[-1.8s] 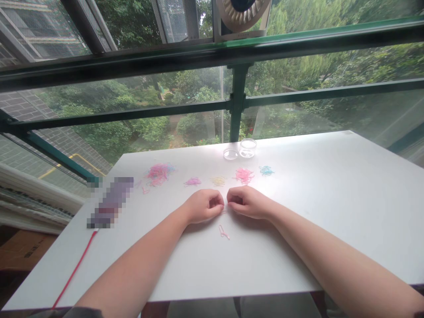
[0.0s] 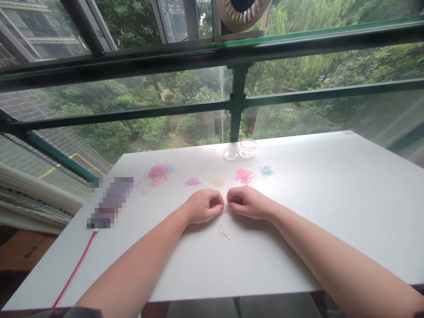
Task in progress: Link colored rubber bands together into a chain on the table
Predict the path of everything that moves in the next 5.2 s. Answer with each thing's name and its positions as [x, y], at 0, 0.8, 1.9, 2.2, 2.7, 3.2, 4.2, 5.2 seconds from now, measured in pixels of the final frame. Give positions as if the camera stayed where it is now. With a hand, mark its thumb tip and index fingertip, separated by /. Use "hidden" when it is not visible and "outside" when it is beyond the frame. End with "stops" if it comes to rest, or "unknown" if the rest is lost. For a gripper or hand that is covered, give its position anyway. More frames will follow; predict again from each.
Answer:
left hand: [221, 208]/[222, 209] [221, 205]/[220, 208] [218, 197]/[219, 196] [219, 201]/[219, 202] [219, 200]/[220, 201] [219, 201]/[219, 202] [218, 210]/[217, 207] [221, 213]/[218, 210]
right hand: [236, 206]/[234, 208] [238, 204]/[237, 206] [235, 192]/[236, 195] [253, 177]/[251, 179] [251, 178]/[247, 176] [250, 175]/[245, 175] [246, 183]/[246, 183] [224, 206]/[223, 207]

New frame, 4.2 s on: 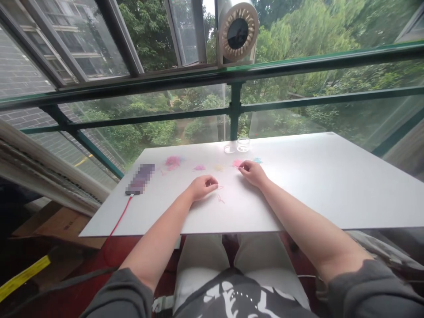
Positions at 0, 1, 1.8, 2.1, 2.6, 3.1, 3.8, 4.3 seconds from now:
right hand: [240, 169]/[240, 170] [222, 186]/[221, 187] [225, 182]/[224, 182] [225, 184]/[224, 184] [226, 184]/[226, 185] [228, 178]/[227, 181] [225, 182]/[224, 183] [225, 183]/[225, 185]

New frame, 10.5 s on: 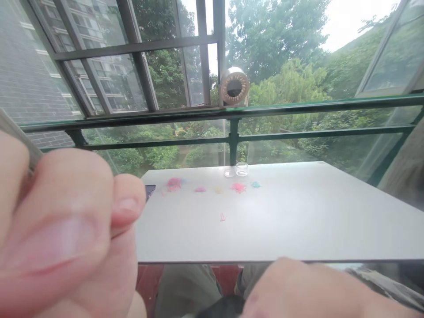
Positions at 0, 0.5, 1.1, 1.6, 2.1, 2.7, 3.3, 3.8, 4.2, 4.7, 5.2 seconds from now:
pink rubber band chain: [223, 217] [223, 217] [223, 217] [222, 214] [223, 203] [226, 204] [226, 203] [225, 204] [223, 205] stops

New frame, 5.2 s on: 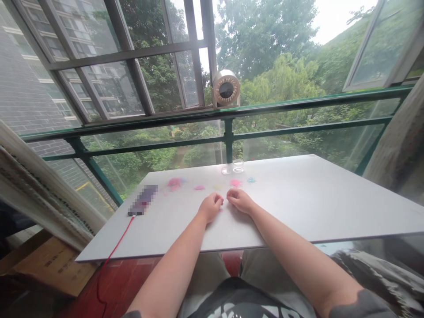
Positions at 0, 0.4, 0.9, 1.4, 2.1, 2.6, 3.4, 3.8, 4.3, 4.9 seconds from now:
left hand: [223, 200]/[222, 202] [223, 200]/[223, 202] [222, 197]/[223, 200] [222, 196]/[223, 198] [224, 199]/[224, 200] [218, 209]/[220, 205] [218, 202]/[220, 203] [221, 201]/[222, 201] [224, 205]/[222, 203] [224, 205]/[224, 205]
right hand: [230, 200]/[228, 200] [230, 199]/[229, 200] [229, 196]/[229, 198] [229, 196]/[229, 198] [232, 195]/[230, 197] [243, 184]/[241, 185] [251, 185]/[248, 182] [226, 207]/[226, 205] stops

